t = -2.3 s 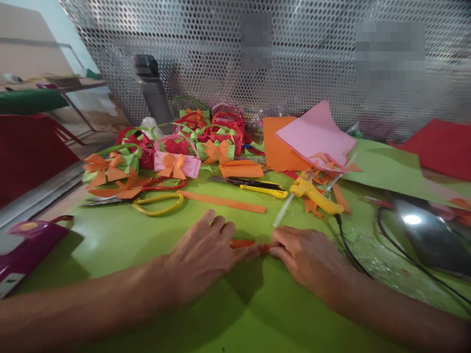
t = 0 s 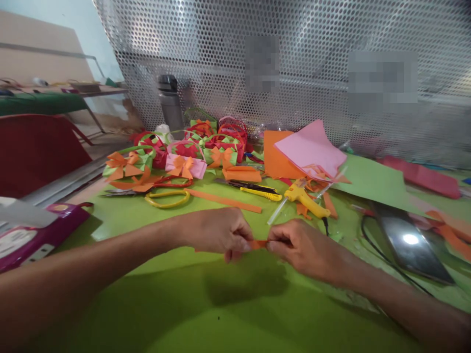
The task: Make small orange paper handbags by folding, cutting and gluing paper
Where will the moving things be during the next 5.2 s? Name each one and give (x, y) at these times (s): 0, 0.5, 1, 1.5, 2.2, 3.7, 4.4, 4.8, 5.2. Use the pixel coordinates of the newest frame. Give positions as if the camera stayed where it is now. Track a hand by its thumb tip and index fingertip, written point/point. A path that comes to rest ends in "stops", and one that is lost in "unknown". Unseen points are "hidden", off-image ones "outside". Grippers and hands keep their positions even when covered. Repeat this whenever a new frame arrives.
folded orange paper strip: (255, 244) (255, 242) (257, 240) (250, 239) (245, 238) (246, 237) (240, 234) stops
left hand: (248, 251)/(240, 263) (238, 239)/(240, 231) (239, 238)/(236, 242) (226, 234)/(221, 238) (214, 231)/(210, 235) (234, 235)/(229, 236) (219, 227)/(216, 231) stops
right hand: (272, 245)/(283, 258) (274, 248)/(284, 260) (283, 245)/(276, 248) (279, 260)/(275, 261) (281, 259)/(263, 248) (275, 256)/(257, 248) (274, 256)/(250, 241) (278, 260)/(248, 239) (276, 256)/(246, 238)

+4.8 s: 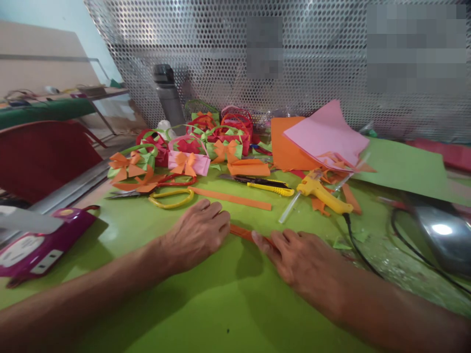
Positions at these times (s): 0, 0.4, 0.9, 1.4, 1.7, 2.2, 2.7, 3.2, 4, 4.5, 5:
folded orange paper strip: (247, 234) (246, 234) (240, 231) (241, 231) (242, 232) (252, 236) (269, 242) (276, 246) (262, 241) (261, 240) (265, 241)
left hand: (226, 229)/(220, 233) (227, 230)/(220, 234) (223, 230)/(220, 232) (224, 227)/(218, 230) (215, 227)/(214, 229) (256, 272)/(252, 239) (263, 290)/(256, 241) (291, 317)/(267, 244) (272, 323)/(250, 254) (266, 305)/(250, 248) (262, 299)/(248, 250)
right hand: (292, 262)/(258, 239) (290, 257)/(255, 238) (290, 264)/(247, 235) (287, 259)/(252, 235) (286, 253)/(254, 237) (293, 258)/(268, 247) (319, 273)/(301, 263) (323, 275)/(303, 263) (270, 235)/(279, 244) (277, 244)/(295, 248) (309, 250)/(330, 258)

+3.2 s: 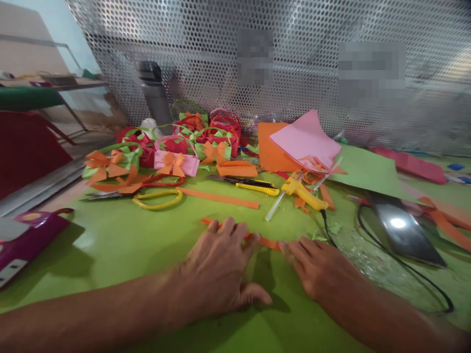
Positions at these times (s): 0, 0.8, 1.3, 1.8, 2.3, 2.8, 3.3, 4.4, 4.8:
folded orange paper strip: (263, 242) (251, 237) (249, 237) (253, 238) (251, 237) (248, 237) (248, 234) (234, 234) (232, 235)
left hand: (277, 304)/(255, 241) (261, 312)/(239, 252) (254, 297)/(239, 245) (251, 292)/(237, 248) (248, 286)/(243, 239) (240, 285)/(252, 252) (220, 223)/(223, 222) (214, 235)/(211, 243) (212, 235)/(208, 244)
right hand: (304, 266)/(287, 257) (258, 232)/(266, 240) (265, 240)/(281, 243) (292, 243)/(311, 249) (262, 243)/(269, 243) (258, 250)/(251, 244) (264, 251)/(260, 250) (255, 248)/(245, 244) (252, 246)/(240, 239)

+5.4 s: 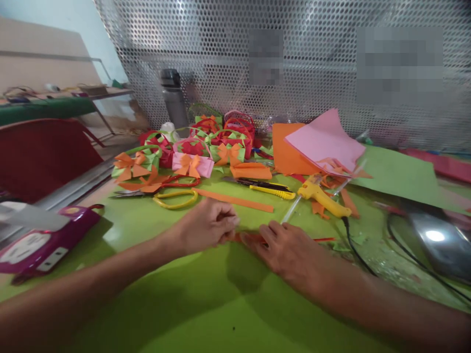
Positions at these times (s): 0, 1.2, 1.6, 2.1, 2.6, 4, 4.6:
folded orange paper strip: (256, 238) (260, 238) (260, 236) (265, 232) (305, 194) (279, 209) (279, 209)
left hand: (237, 220)/(231, 234) (244, 234)/(230, 235) (220, 231)/(200, 232) (300, 215)/(296, 209) (314, 129)/(308, 158) (253, 208)/(250, 221) (244, 207)/(247, 218)
right hand: (266, 248)/(248, 240) (284, 254)/(271, 253) (288, 254)/(276, 257) (293, 248)/(280, 250) (321, 173)/(308, 185) (296, 209)/(295, 222) (295, 206)/(296, 206)

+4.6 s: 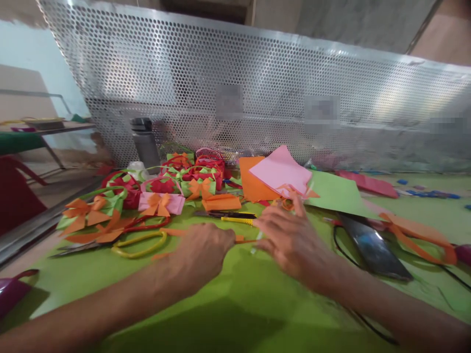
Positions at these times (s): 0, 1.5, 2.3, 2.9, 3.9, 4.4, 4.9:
folded orange paper strip: (247, 240) (249, 232) (246, 206) (266, 197) (250, 213) (225, 268) (224, 270)
left hand: (216, 243)/(220, 254) (225, 233)/(232, 240) (206, 203)/(207, 213) (189, 189)/(185, 200) unknown
right hand: (257, 235)/(259, 235) (278, 238)/(266, 243) (278, 207)/(282, 221) (283, 208)/(288, 222) (278, 215)/(282, 226) (248, 281)/(253, 275) (239, 295)/(248, 286)

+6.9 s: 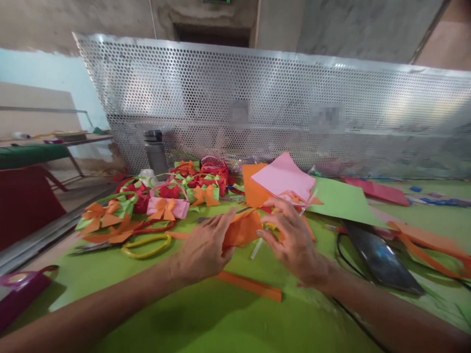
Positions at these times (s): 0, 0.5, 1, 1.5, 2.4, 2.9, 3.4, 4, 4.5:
orange paper handbag body: (243, 228) (242, 243) (242, 244) (239, 242) (242, 230) (240, 238) (243, 239) (241, 257) (240, 259)
left hand: (229, 244)/(237, 207) (236, 250)/(244, 227) (232, 231)/(235, 241) (234, 231)/(244, 238) (208, 220)/(260, 229) (217, 222)/(253, 229) (228, 225)/(252, 232) (238, 242)/(260, 242) (224, 244)/(255, 246)
right hand: (261, 229)/(259, 221) (254, 235)/(248, 226) (254, 239)/(258, 230) (253, 248)/(254, 248) (263, 241)/(261, 244) (256, 254)/(245, 254) (238, 274)/(239, 259) (244, 277)/(239, 280) (237, 289)/(239, 262)

